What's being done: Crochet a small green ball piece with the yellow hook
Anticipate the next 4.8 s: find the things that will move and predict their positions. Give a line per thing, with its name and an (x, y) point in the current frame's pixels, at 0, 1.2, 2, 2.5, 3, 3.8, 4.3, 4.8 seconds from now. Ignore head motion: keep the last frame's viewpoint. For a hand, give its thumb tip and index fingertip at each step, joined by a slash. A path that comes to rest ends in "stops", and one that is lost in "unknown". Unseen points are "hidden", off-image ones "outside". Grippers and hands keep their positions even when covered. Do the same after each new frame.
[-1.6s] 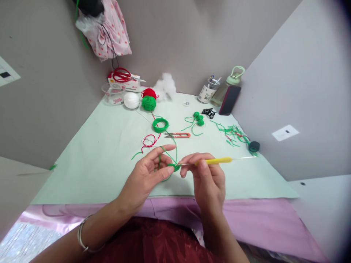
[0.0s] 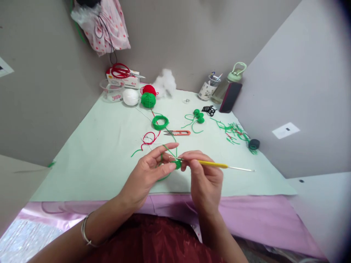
yellow crochet hook: (213, 164) (212, 173) (217, 159) (206, 195) (215, 169) (214, 160) (200, 191) (216, 166)
right hand: (190, 158)/(184, 158) (184, 163)/(176, 160) (200, 158)/(189, 161) (183, 172)/(174, 166) (190, 160)/(182, 160) (193, 157)/(185, 158) (179, 172)/(171, 166) (194, 159)/(185, 161)

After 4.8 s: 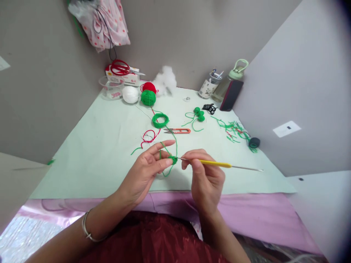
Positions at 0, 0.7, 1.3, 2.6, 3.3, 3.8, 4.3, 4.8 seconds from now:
yellow crochet hook: (217, 164) (191, 188) (214, 156) (222, 164) (214, 181) (215, 163) (219, 158) (217, 160)
left hand: (177, 157)/(175, 141) (179, 159)/(179, 145) (177, 160)/(177, 144) (175, 157)/(176, 145) (172, 163)/(175, 146) (177, 160)/(176, 143) (174, 156)/(175, 145) (176, 161)/(176, 145)
right hand: (194, 157)/(186, 159) (181, 164)/(175, 158) (197, 155)/(187, 158) (195, 159)/(188, 158) (188, 170)/(179, 164) (194, 158)/(185, 159) (196, 157)/(187, 156) (198, 159)/(187, 159)

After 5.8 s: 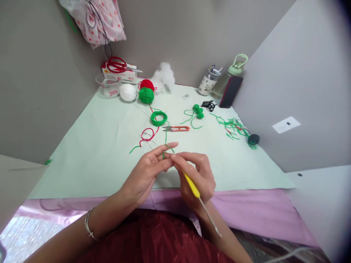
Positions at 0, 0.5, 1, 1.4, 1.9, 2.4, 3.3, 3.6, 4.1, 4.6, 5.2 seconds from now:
yellow crochet hook: (192, 186) (215, 158) (214, 182) (200, 195) (197, 191) (204, 183) (215, 163) (198, 179) (210, 160) (217, 165) (215, 176)
small green crochet piece: (175, 160) (176, 160) (169, 159) (171, 156) (170, 156) (169, 157) (174, 161) (174, 161) (175, 161) (170, 160) (171, 159)
left hand: (177, 157)/(178, 143) (177, 160)/(178, 144) (172, 159)/(175, 144) (173, 156)/(170, 139) (173, 155)/(171, 141) (171, 157)/(169, 141) (175, 158)/(176, 143) (178, 158)/(177, 142) (177, 161)/(176, 144) (172, 161)/(174, 145) (172, 161)/(173, 146)
right hand: (181, 163)/(174, 159) (192, 154)/(185, 155) (189, 168)/(178, 166) (181, 169)/(172, 167) (178, 168)/(170, 164) (181, 166)/(172, 164) (193, 157)/(184, 159) (180, 162)/(174, 157) (189, 154)/(182, 155) (191, 161)/(182, 161) (189, 166)/(180, 165)

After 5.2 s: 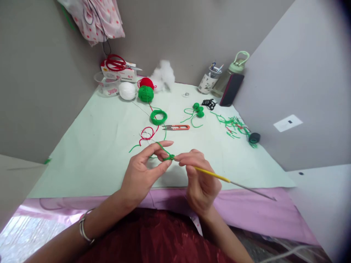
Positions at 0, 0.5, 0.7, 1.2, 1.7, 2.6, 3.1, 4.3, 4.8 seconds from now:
yellow crochet hook: (214, 175) (183, 196) (217, 165) (220, 168) (210, 163) (213, 157) (215, 178) (208, 160) (216, 163)
left hand: (171, 160)/(173, 145) (174, 157)/(172, 141) (171, 154)/(173, 141) (169, 154)/(169, 141) (178, 161)/(180, 148) (177, 158)/(178, 145) (173, 160)/(176, 145) (177, 158)/(178, 144) (173, 157)/(175, 144)
right hand: (188, 165)/(180, 164) (176, 166)/(166, 164) (192, 159)/(182, 157) (196, 160)/(187, 161) (189, 157)/(181, 158) (191, 154)/(184, 153) (189, 164)/(179, 163) (188, 154)/(181, 154) (194, 159)/(185, 157)

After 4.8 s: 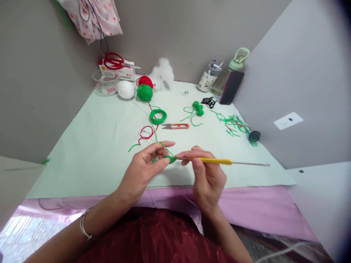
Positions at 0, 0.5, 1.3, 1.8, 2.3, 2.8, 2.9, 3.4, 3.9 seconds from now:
yellow crochet hook: (216, 161) (223, 162) (211, 155) (213, 155) (195, 184) (208, 165) (191, 181) (210, 155) (213, 156)
right hand: (194, 158)/(184, 156) (195, 157)/(185, 155) (192, 152)/(183, 152) (194, 155)/(184, 155) (182, 162)/(173, 159) (182, 158)/(175, 154) (180, 160)/(173, 155) (189, 152)/(182, 152) (194, 153)/(184, 154)

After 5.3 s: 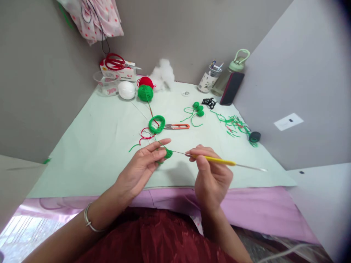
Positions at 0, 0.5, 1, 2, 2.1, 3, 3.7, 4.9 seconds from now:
yellow crochet hook: (220, 161) (212, 157) (208, 157) (214, 156) (216, 158) (221, 165) stops
small green crochet piece: (168, 153) (174, 159) (176, 162) (174, 160) (174, 159) (174, 160) (174, 162) (174, 163)
left hand: (171, 152)/(172, 142) (176, 157)/(174, 142) (180, 161)/(173, 136) (179, 159)/(174, 136) (179, 159)/(174, 136) (178, 159)/(175, 146) (177, 162)/(170, 133) (175, 158)/(174, 138)
right hand: (193, 155)/(186, 154) (192, 153)/(184, 153) (185, 156)/(181, 154) (196, 155)/(187, 157) (198, 155)/(188, 157) (200, 159)/(188, 159) (196, 160)/(185, 163) (197, 159)/(186, 161)

